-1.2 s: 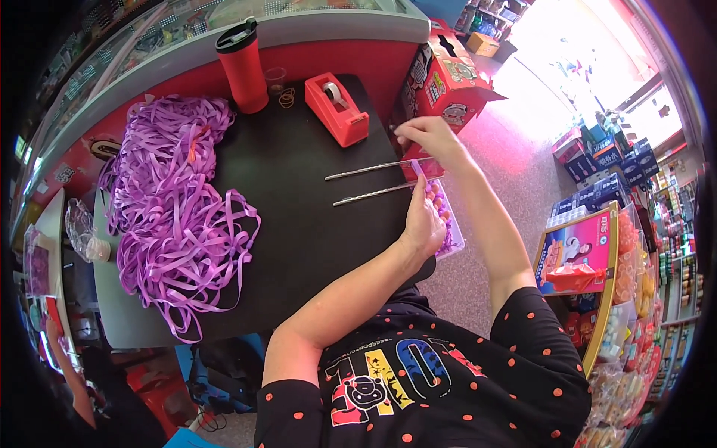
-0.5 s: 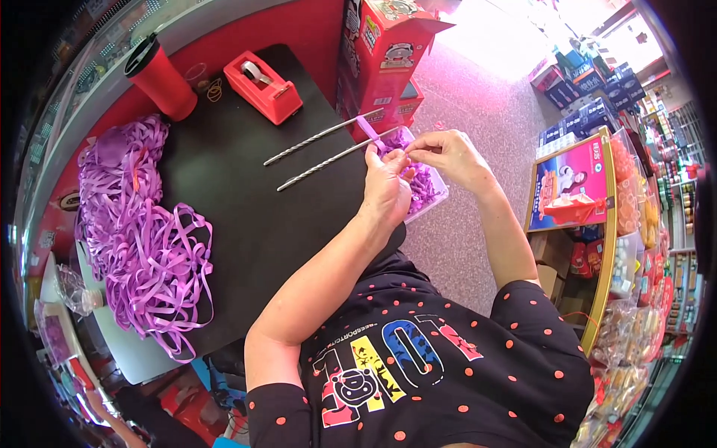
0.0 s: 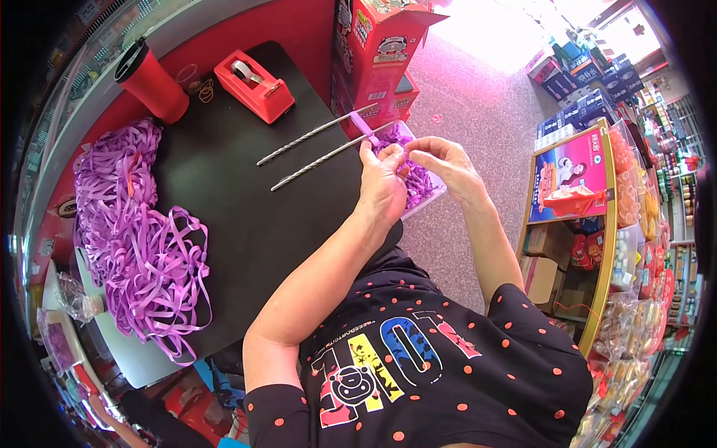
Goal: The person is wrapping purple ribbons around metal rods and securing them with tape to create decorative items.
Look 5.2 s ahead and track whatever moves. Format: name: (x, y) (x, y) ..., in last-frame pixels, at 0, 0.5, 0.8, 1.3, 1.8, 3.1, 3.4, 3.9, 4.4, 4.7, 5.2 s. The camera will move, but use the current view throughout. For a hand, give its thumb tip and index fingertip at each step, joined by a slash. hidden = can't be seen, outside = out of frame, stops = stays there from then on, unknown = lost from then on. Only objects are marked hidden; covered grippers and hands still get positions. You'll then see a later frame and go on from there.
left hand: (399, 148)/(372, 133) (406, 145)/(377, 134) (405, 146)/(376, 134) (404, 148)/(373, 139) (403, 158)/(373, 142) (393, 158)/(375, 130) (391, 158)/(377, 130) (383, 153)/(377, 132) (384, 153)/(377, 131) stops
right hand: (415, 152)/(408, 149) (372, 119)/(372, 124) (364, 123)/(370, 124) (367, 122)/(371, 120) (366, 131)/(350, 132) (375, 110)/(369, 126) (378, 104)/(372, 123) (366, 125)/(362, 131) (356, 133)/(350, 143) (372, 122)/(378, 127) (362, 131)/(373, 120)

